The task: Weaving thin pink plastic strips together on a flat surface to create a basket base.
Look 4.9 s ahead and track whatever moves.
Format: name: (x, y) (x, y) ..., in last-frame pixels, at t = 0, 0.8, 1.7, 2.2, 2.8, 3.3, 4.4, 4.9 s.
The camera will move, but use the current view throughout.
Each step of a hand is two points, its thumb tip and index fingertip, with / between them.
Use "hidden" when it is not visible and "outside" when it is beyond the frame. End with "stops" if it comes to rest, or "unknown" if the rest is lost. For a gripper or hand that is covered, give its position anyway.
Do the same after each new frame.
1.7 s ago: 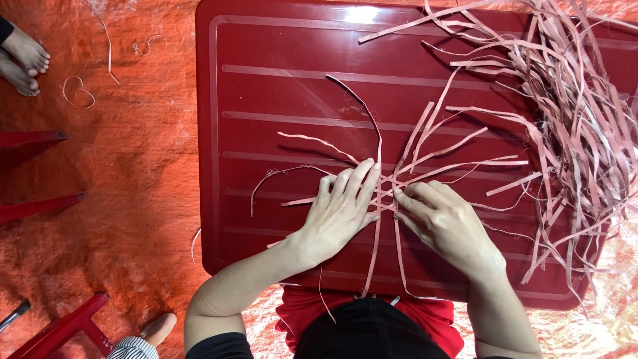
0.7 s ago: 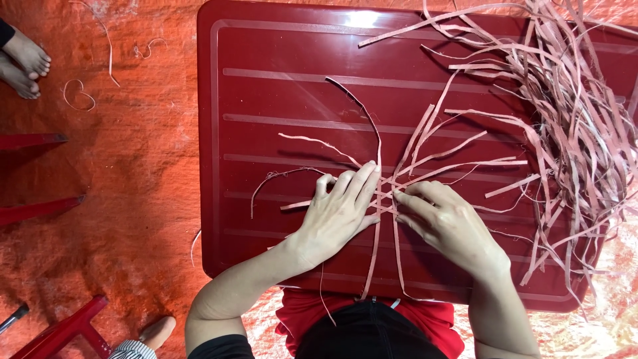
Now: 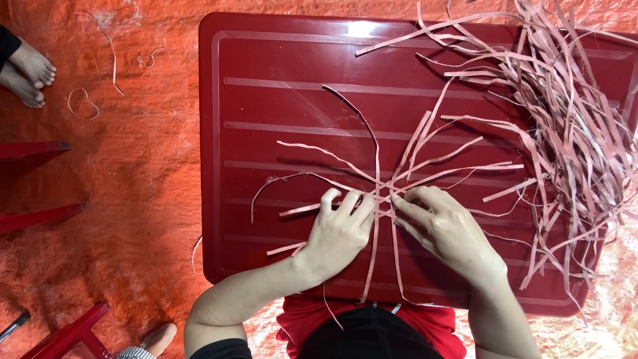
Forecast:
left hand: (369, 211)/(369, 210) (373, 213)/(376, 209) (370, 220)/(377, 181) (370, 218)/(378, 183) (370, 213)/(377, 183) (370, 211)/(379, 182) (360, 209)/(365, 205) (367, 206)/(366, 207)
right hand: (400, 220)/(396, 206) (399, 222)/(393, 210) (399, 224)/(394, 204) (398, 219)/(393, 191) (400, 215)/(392, 193) (398, 217)/(392, 190) (406, 210)/(388, 198) (405, 210)/(387, 200)

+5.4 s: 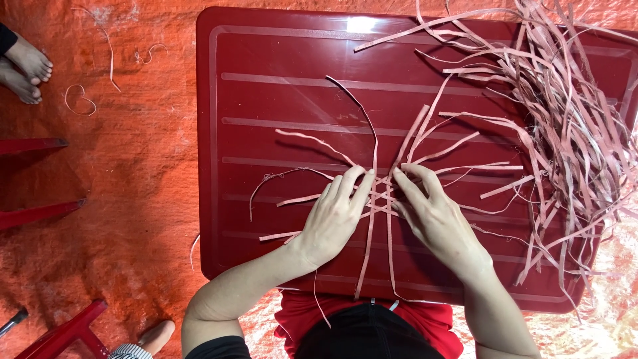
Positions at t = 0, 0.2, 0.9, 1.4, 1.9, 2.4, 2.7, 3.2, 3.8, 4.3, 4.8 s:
woven pink strip base: (381, 194) (380, 195) (379, 196) (375, 200) (369, 201) (367, 204) (365, 205) (315, 191) (345, 194) (366, 189) (368, 187)
left hand: (365, 192)/(372, 171) (365, 194)/(370, 174) (360, 193)/(377, 172) (360, 188)/(393, 177) (357, 191)/(383, 172) (351, 191)/(379, 171) (330, 183)/(373, 167) (282, 174)/(292, 161) (311, 185)/(316, 167) (313, 205)/(344, 179) (338, 212)/(349, 190)
right hand: (395, 204)/(394, 174) (394, 204)/(392, 174) (386, 222)/(395, 197) (359, 231)/(392, 221) (363, 228)/(385, 217) (382, 235)/(393, 222) (401, 231)/(394, 225) (584, 302)/(621, 266) (404, 260)/(401, 236) (437, 214)/(436, 200) (438, 214)/(430, 202)

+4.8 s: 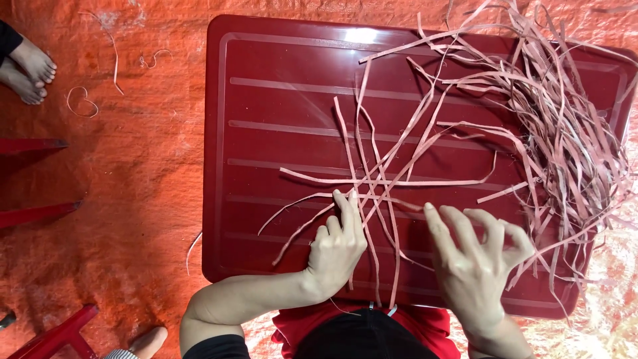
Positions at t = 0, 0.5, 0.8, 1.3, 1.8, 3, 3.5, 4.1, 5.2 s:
left hand: (340, 215)/(351, 193) (348, 213)/(353, 197) (355, 213)/(358, 196) (361, 219)/(376, 197) (360, 220)/(378, 198) (362, 208)/(368, 196) (358, 202)/(364, 195) stops
right hand: (439, 218)/(431, 206) (404, 207)/(404, 191) (403, 200)/(409, 183) (409, 193)/(414, 192) (404, 194)/(407, 197) (383, 211)/(385, 193) stops

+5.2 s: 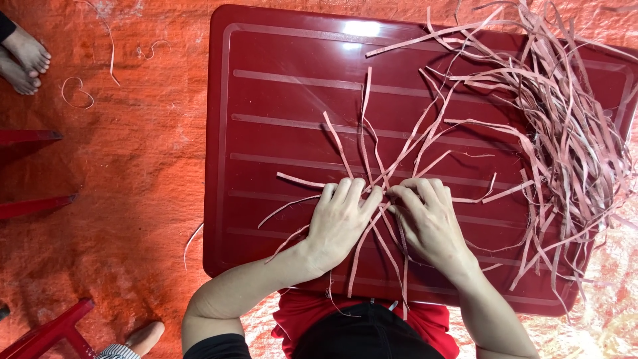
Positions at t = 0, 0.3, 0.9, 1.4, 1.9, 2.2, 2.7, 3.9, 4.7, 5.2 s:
left hand: (362, 196)/(373, 191) (364, 197)/(376, 192) (365, 205)/(379, 192) (363, 205)/(379, 192) (356, 198)/(371, 185) (364, 199)/(373, 187) (357, 199)/(369, 179) (356, 201)/(360, 187) (371, 206)/(377, 185) (366, 204)/(378, 184)
right hand: (390, 207)/(390, 193) (390, 206)/(390, 190) (387, 204)/(390, 192) (389, 205)/(386, 194) (395, 207)/(383, 192) (397, 206)/(384, 195) (395, 205)/(386, 194) (400, 204)/(393, 196) (401, 198)/(396, 197) (398, 195)/(394, 200)

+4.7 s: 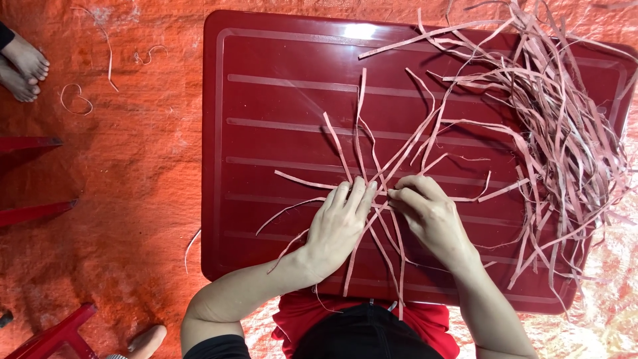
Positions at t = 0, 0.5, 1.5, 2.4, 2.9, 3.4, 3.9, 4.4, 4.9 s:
woven pink strip base: (376, 198) (375, 200) (375, 201) (374, 211) (376, 215) (375, 210) (375, 206) (375, 208) (377, 211)
pile of loose pink strips: (561, 138) (561, 138) (561, 138) (561, 138) (561, 138) (561, 138) (568, 134) (575, 129) (587, 128)
left hand: (367, 208)/(372, 187) (362, 206)/(373, 186) (365, 211)/(371, 188) (398, 232)/(409, 199) (396, 238)/(408, 216) (388, 221)/(400, 207) (384, 205)/(357, 150) (382, 226)/(363, 176) (385, 228)/(364, 178)
right hand: (396, 199)/(391, 198) (393, 196)/(389, 202) (427, 182)/(430, 158) (455, 199)/(412, 173) (493, 175)/(432, 145) (486, 157)/(465, 146) (490, 153)/(486, 135) (503, 120)/(495, 102) (516, 105)/(521, 88)

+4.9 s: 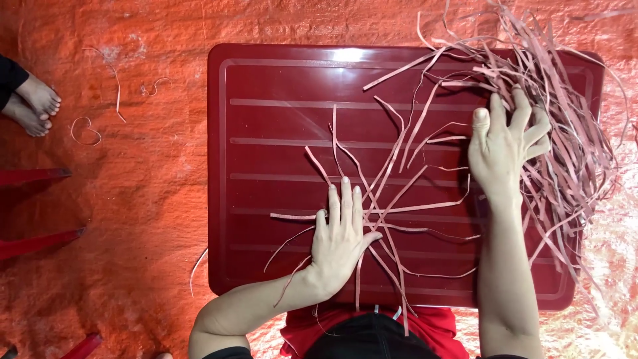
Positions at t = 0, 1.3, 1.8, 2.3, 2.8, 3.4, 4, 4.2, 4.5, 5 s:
single pink strip: hidden hidden (546, 136) (565, 174) (392, 217) (383, 210) (379, 209) (379, 202) (381, 209) (379, 209)
left hand: (380, 234)/(356, 187) (384, 236)/(357, 189) (391, 236)/(373, 192) (405, 257)/(402, 223) (358, 210)/(376, 201) (374, 207)/(375, 206) (375, 206)/(376, 204) (364, 199)/(366, 198) (375, 209)/(376, 204) (366, 201)/(368, 201)
right hand: (484, 112)/(490, 97) (517, 131)/(530, 135) (549, 142)/(549, 130) (565, 187)/(540, 179) (413, 223)/(400, 203) (391, 214)/(392, 212) (389, 211)/(385, 206) (400, 206)/(394, 199) (394, 212)/(388, 209) (402, 212)/(399, 196)

